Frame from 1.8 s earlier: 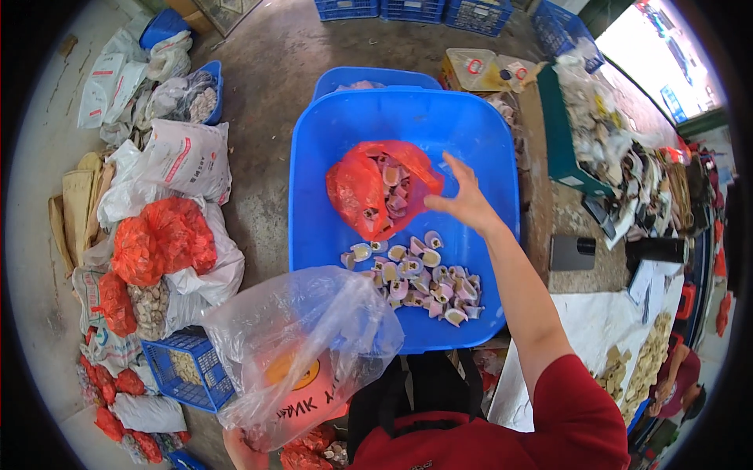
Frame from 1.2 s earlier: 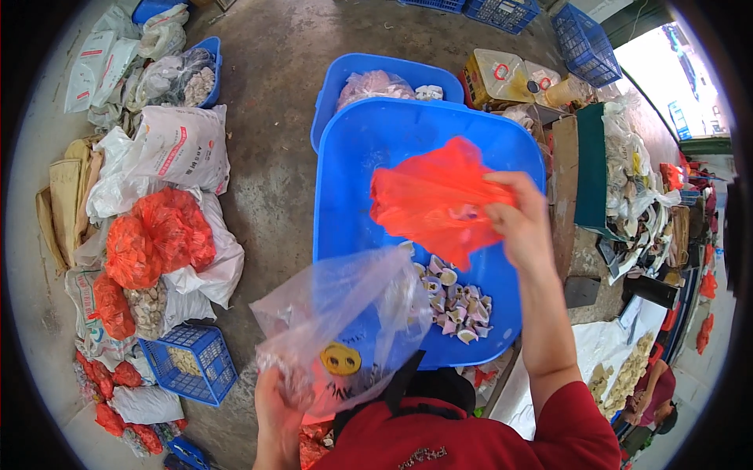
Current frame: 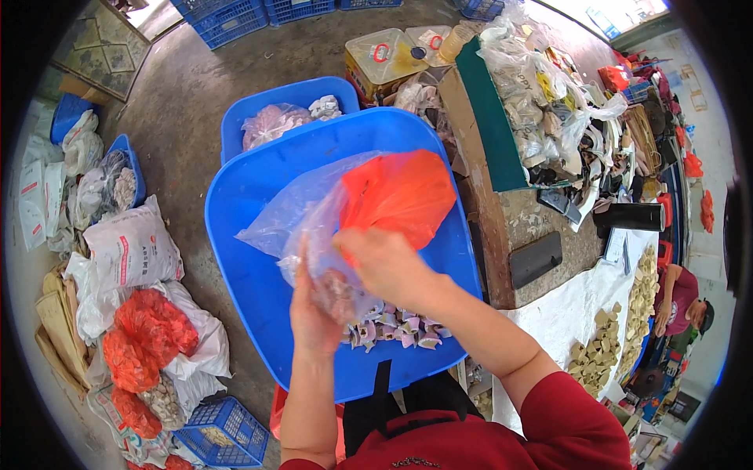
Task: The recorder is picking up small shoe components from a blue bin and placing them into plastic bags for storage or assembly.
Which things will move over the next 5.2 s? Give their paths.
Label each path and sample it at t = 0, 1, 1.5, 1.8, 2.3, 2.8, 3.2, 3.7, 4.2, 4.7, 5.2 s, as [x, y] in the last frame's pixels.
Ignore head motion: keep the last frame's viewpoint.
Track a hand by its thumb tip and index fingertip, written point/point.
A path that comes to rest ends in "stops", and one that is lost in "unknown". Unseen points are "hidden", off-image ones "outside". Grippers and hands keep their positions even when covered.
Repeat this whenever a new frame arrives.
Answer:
clear plastic bag with smiley print: [306, 229] [298, 215] [317, 251] [305, 245] [298, 246] [287, 253] [277, 203] [264, 276] [274, 259] [280, 258] [282, 261]
red plastic bag: [398, 197] [353, 231] [318, 219] [328, 214] [328, 214] [242, 249] [249, 271] [314, 288] [418, 247] [384, 269] [365, 275]
left hand: [299, 267]/[318, 242] [300, 263]/[309, 248] [259, 285]/[297, 290] [232, 286]/[236, 265] [262, 280]/[271, 261] [238, 289]/[243, 268] [248, 285]/[268, 274] [253, 285]/[259, 263] [211, 266]/[218, 246] [216, 277]/[228, 255] [233, 297]/[246, 274]
right hand: [355, 260]/[342, 238] [392, 218]/[392, 220] [337, 212]/[335, 219] [291, 273]/[295, 266] [360, 202]/[358, 196] [254, 263]/[253, 257] [281, 251]/[280, 247] [299, 259]/[302, 251] [555, 241]/[564, 201] [398, 259]/[399, 229] [341, 259]/[352, 247]

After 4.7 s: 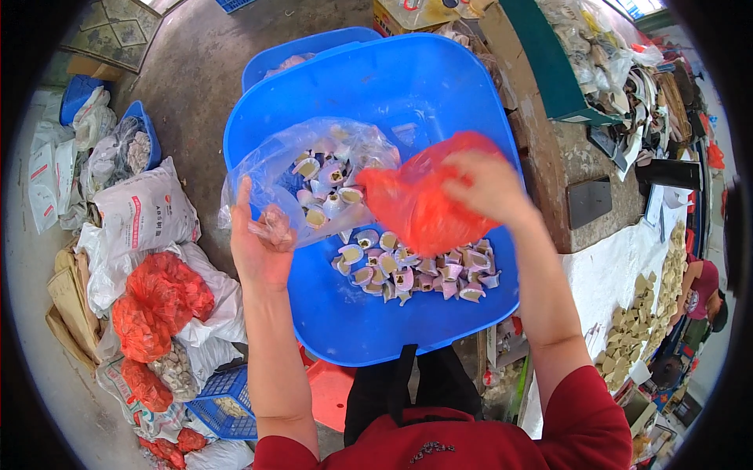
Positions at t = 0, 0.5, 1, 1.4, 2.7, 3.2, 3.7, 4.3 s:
clear plastic bag with smiley print: [312, 182] [315, 184] [309, 183] [334, 177] [331, 188] [338, 184] [322, 182] [318, 163]
red plastic bag: [433, 197] [404, 216] [420, 190] [498, 283] [494, 309] [524, 310] hidden hidden
handful of small pastel shoe parts: hidden hidden hidden hidden hidden [423, 229] [420, 222] [321, 211]
left hand: [233, 204]/[249, 180] [251, 226]/[270, 202] [227, 231]/[242, 207] [247, 214]/[251, 194] [267, 260]/[258, 227] [248, 202]/[245, 174] [245, 242]/[251, 222] [258, 238]/[260, 216]
right hand: [450, 185]/[450, 153] [378, 198]/[389, 187] [402, 187]/[396, 183] [532, 265]/[523, 248] [497, 319]/[503, 315] [475, 311]/[481, 292] [434, 233]/[432, 206] [338, 226]/[329, 188]

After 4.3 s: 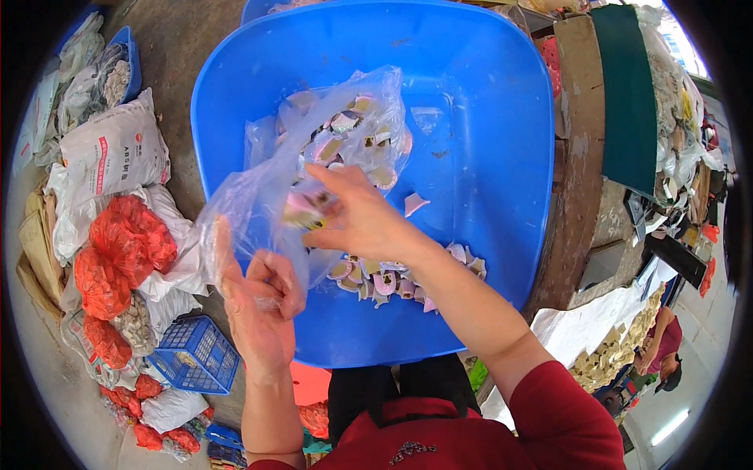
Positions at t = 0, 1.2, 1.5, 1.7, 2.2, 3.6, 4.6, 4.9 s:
clear plastic bag with smiley print: [318, 159] [268, 197] [274, 195] [271, 200] [288, 197] [289, 203] [281, 207] [275, 207]
handful of small pastel shoe parts: hidden hidden hidden [390, 228] [436, 214] hidden hidden hidden
small pastel shoe part: hidden hidden hidden hidden [402, 236] [405, 209] hidden hidden
left hand: [222, 277]/[227, 218] [178, 266]/[183, 207] [189, 280]/[194, 211] [184, 281]/[190, 209] [197, 279]/[209, 213] [205, 289]/[222, 224] stops
right hand: [328, 233]/[324, 180] [401, 255]/[389, 233] [301, 202]/[302, 177] [385, 208]/[392, 184] [423, 210]/[434, 191] [396, 238]/[403, 196] [338, 259]/[337, 234] [374, 235]/[376, 222]

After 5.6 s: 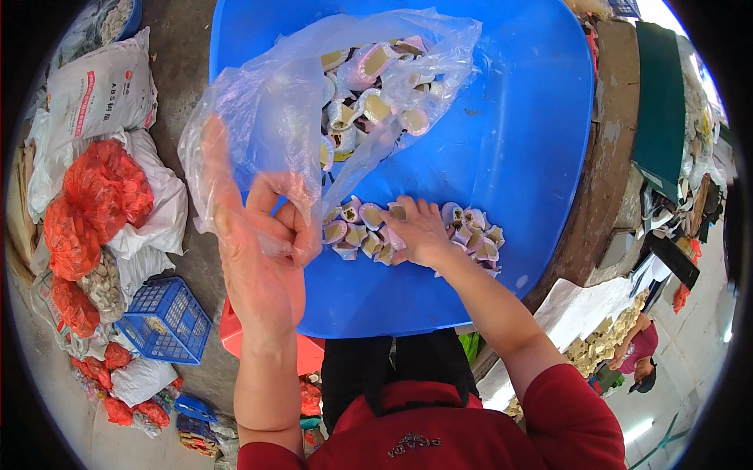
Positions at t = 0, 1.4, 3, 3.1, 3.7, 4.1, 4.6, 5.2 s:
clear plastic bag with smiley print: [326, 114] [317, 120] [298, 139] [296, 139] [308, 134] [308, 131] [316, 126] [318, 127]
small pastel shoe part: hidden hidden hidden hidden [376, 255] [376, 255] [383, 200] hidden
left hand: [206, 205]/[216, 135] [204, 209]/[229, 138] [211, 231]/[218, 162] [209, 229]/[219, 162] [202, 226]/[210, 161] [208, 215]/[210, 152] [212, 217]/[222, 154] [216, 215]/[229, 150]
right hand: [394, 249]/[386, 213] [374, 213]/[359, 198] [353, 181]/[357, 133] [355, 192]/[357, 147] [410, 196]/[418, 158] [358, 207]/[363, 170] [382, 203]/[380, 198] [388, 227]/[391, 195]

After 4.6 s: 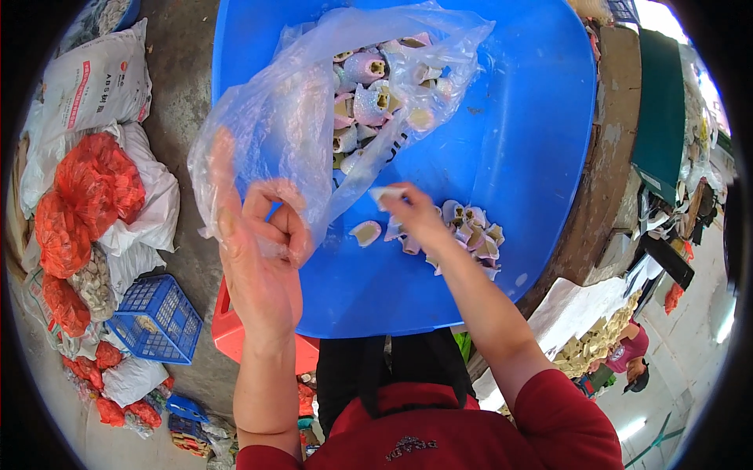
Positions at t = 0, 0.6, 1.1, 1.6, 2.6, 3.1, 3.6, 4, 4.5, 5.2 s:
clear plastic bag with smiley print: [333, 112] [335, 112] [335, 113] [339, 110] [338, 109] [332, 115] [336, 124] [351, 114] [367, 109] [389, 103]
handful of small pastel shoe parts: hidden hidden [413, 205] [431, 159] hidden hidden hidden hidden hidden hidden
handful of small pastel shoe parts: hidden hidden hidden [421, 207] [434, 189] hidden hidden hidden hidden hidden
handful of small pastel shoe parts: [366, 233] [366, 233] [366, 233] [366, 233] [366, 233] [366, 233] [355, 229] [384, 238] hidden hidden
left hand: [215, 205]/[227, 138] [222, 201]/[234, 134] [229, 198]/[240, 137] [230, 199]/[240, 140] [227, 204]/[233, 142] [223, 222]/[223, 151] [226, 211]/[221, 151] [237, 215]/[226, 152] unknown
right hand: [385, 199]/[382, 194] [391, 223]/[394, 191] [417, 187]/[422, 196] [444, 137]/[430, 139] [437, 188]/[432, 157] [408, 147]/[405, 133] [372, 246]/[349, 228] [386, 240]/[379, 223] [411, 232]/[416, 197] [462, 219]/[464, 186]

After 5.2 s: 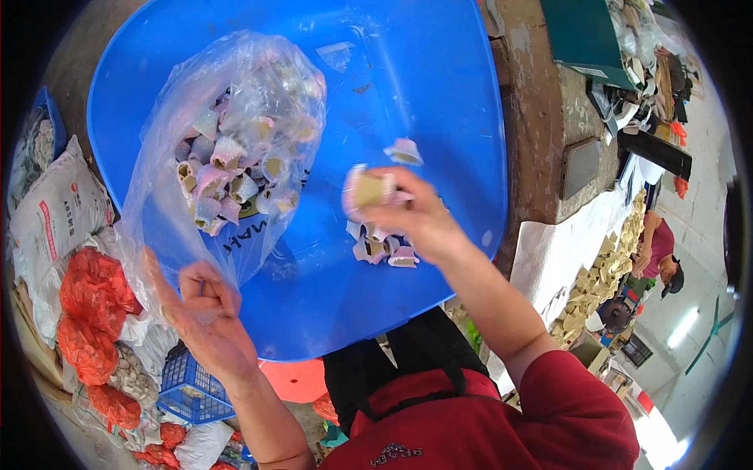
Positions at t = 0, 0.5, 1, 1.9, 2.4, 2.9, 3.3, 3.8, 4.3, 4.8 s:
small pastel shoe part: [404, 152] [377, 94] [377, 94] [359, 134] [254, 172] hidden hidden hidden hidden hidden
handful of small pastel shoe parts: hidden hidden hidden hidden [364, 182] [367, 191] [363, 163] hidden hidden hidden
handful of small pastel shoe parts: hidden hidden hidden hidden hidden hidden hidden [399, 184] [394, 180] [207, 203]
left hand: [160, 307]/[150, 247] [151, 304]/[140, 250] [162, 299]/[150, 243] [158, 304]/[151, 249] [161, 304]/[155, 252] [163, 309]/[156, 251] [162, 306]/[158, 250] [155, 311]/[148, 269] [158, 307]/[152, 255] [158, 307]/[151, 260]
right hand: [365, 215]/[362, 178] [290, 215]/[291, 162] [383, 168]/[387, 160] [344, 193]/[335, 153] [246, 193]/[244, 158] [383, 224]/[361, 197] [355, 188]/[355, 161] [307, 222]/[299, 173] [382, 185]/[388, 172] [206, 243]/[208, 200]

